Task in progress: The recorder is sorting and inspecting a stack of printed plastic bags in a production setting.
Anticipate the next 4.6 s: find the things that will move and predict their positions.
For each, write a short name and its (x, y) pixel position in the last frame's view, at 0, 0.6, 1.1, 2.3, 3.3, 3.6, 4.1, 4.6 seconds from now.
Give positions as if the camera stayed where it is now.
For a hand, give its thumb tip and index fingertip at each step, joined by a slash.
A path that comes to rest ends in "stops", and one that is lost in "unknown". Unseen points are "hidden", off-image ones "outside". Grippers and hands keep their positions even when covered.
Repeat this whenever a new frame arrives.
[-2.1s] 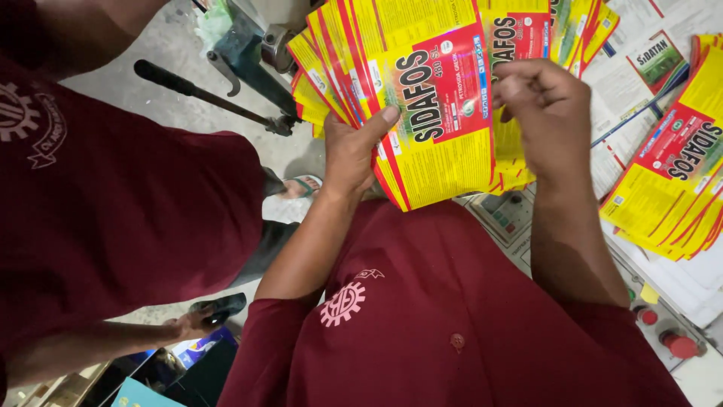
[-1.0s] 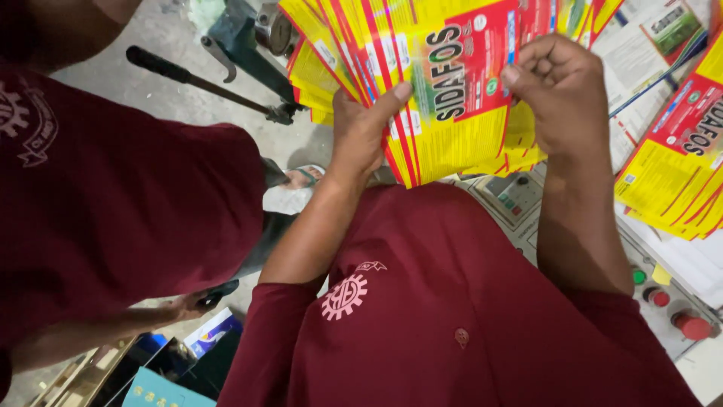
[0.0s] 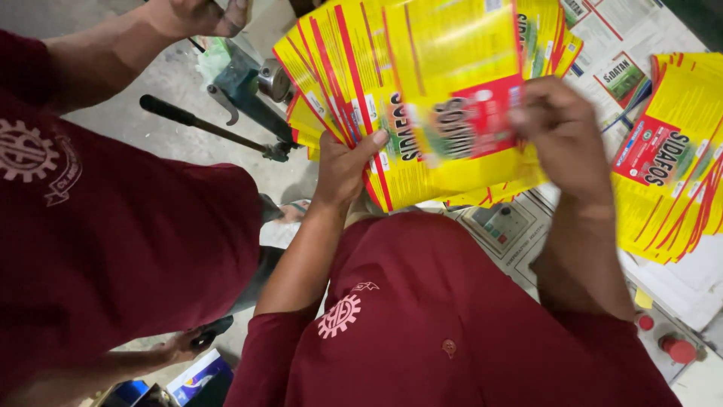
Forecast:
fanned stack of yellow and red SIDAFOS bags: (371, 113) (368, 115) (401, 137) (391, 141) (393, 156) (398, 170) stops
single yellow and red SIDAFOS bag: (463, 96) (456, 198) (440, 131) (458, 99) (462, 111) (451, 120) stops
left hand: (381, 135)/(377, 109) (379, 130)/(384, 110) (402, 149)/(400, 120) (402, 147)/(396, 123) (387, 147)/(380, 125) (388, 143)/(373, 118) stops
right hand: (514, 116)/(517, 104) (526, 131)/(503, 131) (425, 112)/(408, 104) (509, 84)/(513, 56) (513, 97)/(511, 71) (496, 107)/(498, 90) (518, 137)/(518, 89) (518, 133)/(523, 98)

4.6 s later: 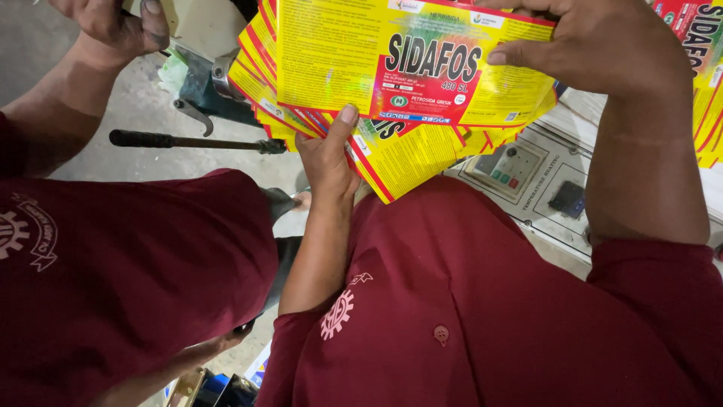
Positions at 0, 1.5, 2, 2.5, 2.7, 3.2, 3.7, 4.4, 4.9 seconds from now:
fanned stack of yellow and red SIDAFOS bags: (382, 138) (323, 117) (329, 102) (352, 84) (349, 86) (352, 86) (336, 99) (345, 97) (356, 93)
single yellow and red SIDAFOS bag: (416, 62) (449, 19) hidden hidden hidden hidden hidden hidden hidden
yellow and red SIDAFOS bag: hidden hidden hidden (370, 68) (376, 65) (384, 60) (398, 42) outside outside
yellow and red SIDAFOS bag: hidden hidden hidden hidden hidden hidden hidden (349, 95) (371, 86)
left hand: (350, 110)/(329, 86) (299, 139)/(290, 117) (312, 129)/(292, 104) (343, 104)/(329, 79) (340, 112)/(326, 86) (344, 110)/(331, 84) (350, 102)/(336, 83) (337, 115)/(326, 90) (352, 110)/(339, 87)
right hand: (493, 57)/(491, 11) (485, 43)/outside (425, 62)/(426, 35) (417, 85)/(416, 70) (421, 82)/(423, 67) (433, 72)/(440, 64) (441, 58)/(453, 33) outside (417, 75)/(423, 55)

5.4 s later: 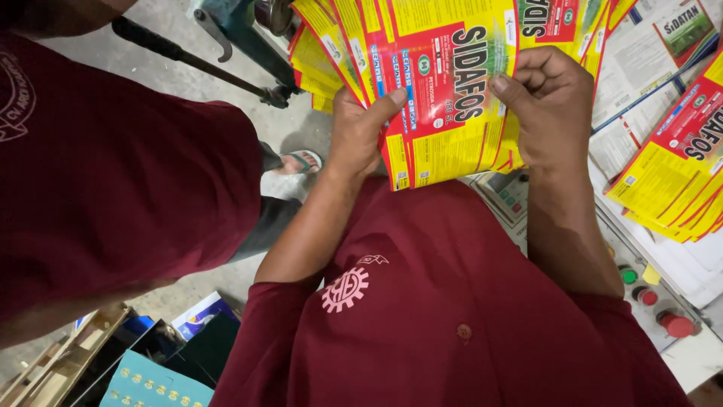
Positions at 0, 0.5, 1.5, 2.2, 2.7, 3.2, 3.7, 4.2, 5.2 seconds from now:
fanned stack of yellow and red SIDAFOS bags: (424, 81) (414, 72) (416, 78) (415, 79) (414, 77) (409, 78) (409, 75) (410, 81) (431, 84)
yellow and red SIDAFOS bag: (458, 77) (458, 77) (544, 30) (543, 10) hidden hidden hidden hidden hidden
yellow and red SIDAFOS bag: hidden hidden hidden (465, 74) (469, 73) (478, 68) (478, 66) (577, 32) hidden
yellow and red SIDAFOS bag: hidden hidden hidden hidden hidden hidden hidden (415, 80) (575, 36)
right hand: (496, 79)/(508, 65) (493, 87)/(509, 73) (580, 27)/outside (494, 83)/(510, 70) (501, 78)/(516, 60) (506, 73)/(527, 51) (504, 72)/(525, 50) (606, 21)/(626, 6) (595, 46)/(619, 29)

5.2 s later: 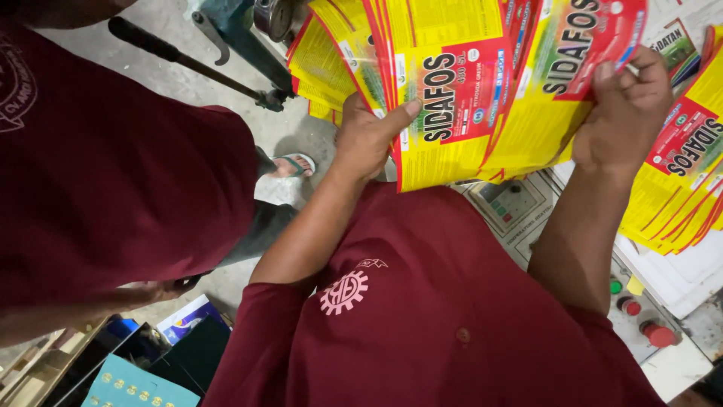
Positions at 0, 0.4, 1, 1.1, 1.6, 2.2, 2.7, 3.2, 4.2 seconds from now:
fanned stack of yellow and red SIDAFOS bags: (441, 93) (450, 99) (421, 79) (408, 81) (430, 82) (428, 76) (424, 85) (433, 81) (429, 82)
yellow and red SIDAFOS bag: (578, 54) (548, 63) hidden hidden hidden hidden hidden hidden hidden
yellow and red SIDAFOS bag: hidden (456, 100) (494, 79) (509, 75) (549, 57) (554, 36) hidden hidden hidden
yellow and red SIDAFOS bag: hidden hidden hidden hidden (445, 79) (472, 72) (567, 52) (557, 51) hidden
yellow and red SIDAFOS bag: hidden hidden hidden hidden hidden hidden hidden (450, 79) (554, 48)
left hand: (415, 107)/(416, 85) (418, 107)/(417, 76) (412, 105)/(407, 74) (410, 105)/(408, 77) (404, 104)/(401, 77) (405, 106)/(406, 80) (401, 105)/(400, 80) (403, 105)/(397, 77) (401, 109)/(398, 83)
right hand: (598, 64)/(620, 49) (573, 59)/(595, 35) (521, 93)/(538, 80) (535, 88)/(551, 75) (591, 52)/(618, 26) (506, 91)/(522, 81) (598, 66)/(617, 51) (590, 57)/(622, 26) (597, 46)/(621, 21)

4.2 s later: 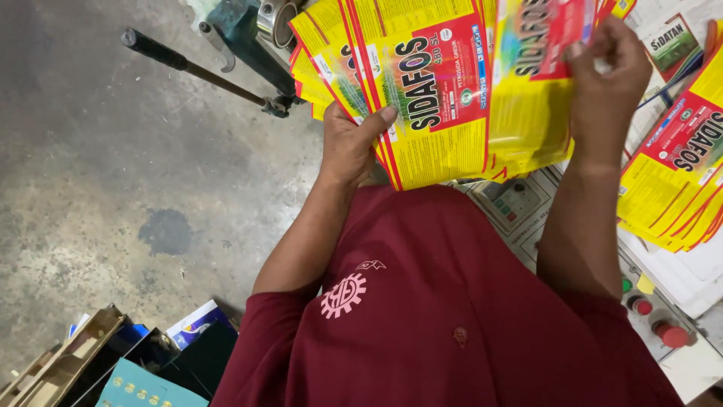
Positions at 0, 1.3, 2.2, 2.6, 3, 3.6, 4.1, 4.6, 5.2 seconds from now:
fanned stack of yellow and red SIDAFOS bags: (416, 85) (405, 82) (429, 84) (442, 98) (533, 43) (590, 38) (590, 38) (590, 38) hidden
stack of yellow and red SIDAFOS bags: hidden hidden hidden (312, 55) (312, 55) (367, 37) (387, 39) (412, 26) outside
yellow and red SIDAFOS bag: (542, 45) (525, 44) hidden hidden hidden hidden hidden hidden hidden
yellow and red SIDAFOS bag: (432, 81) (603, 42) hidden hidden hidden hidden hidden hidden hidden
left hand: (392, 112)/(388, 87) (389, 108)/(382, 80) (396, 105)/(396, 85) (408, 101)/(416, 81) (326, 58)/(294, 31) (353, 67)/(309, 17) (345, 50)/(317, 45) (387, 81)/(360, 72) (354, 74)/(361, 13)
right hand: (584, 42)/(607, 16) (626, 51)/(647, 36) (505, 93)/(521, 70) (486, 114)/(501, 86) (555, 52)/(591, 10) (451, 105)/(461, 73) (440, 84)/(455, 53) (418, 57)/(431, 32) (419, 67)/outside

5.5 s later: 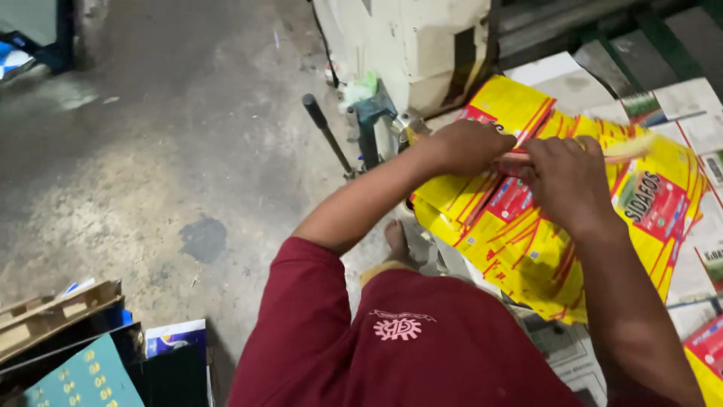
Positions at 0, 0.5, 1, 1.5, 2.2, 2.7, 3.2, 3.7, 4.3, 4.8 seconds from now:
stack of yellow and red SIDAFOS bags: (531, 156) (521, 148) outside (712, 255) (606, 214) (599, 217) (591, 233) (600, 223) (589, 225) (600, 223)
yellow and red SIDAFOS bag: hidden hidden hidden hidden hidden hidden hidden (553, 223) (571, 230) (672, 297)
left hand: (492, 162)/(496, 152) (424, 150)/(393, 82) (451, 179)/(437, 156) (462, 161)/(418, 133) (530, 233)/(535, 213) (529, 232)/(534, 211) (523, 227)/(524, 211) (531, 229)/(528, 208) (526, 241)/(526, 213) (523, 240)/(527, 213)
right hand: (527, 172)/(533, 157) (562, 169)/(637, 113) (593, 239)/outside (551, 203)/(561, 185) (591, 247)/(598, 233) (611, 252)/(603, 241) (603, 250)/(592, 238) (589, 244)/(598, 233) (603, 241)/(618, 236) outside

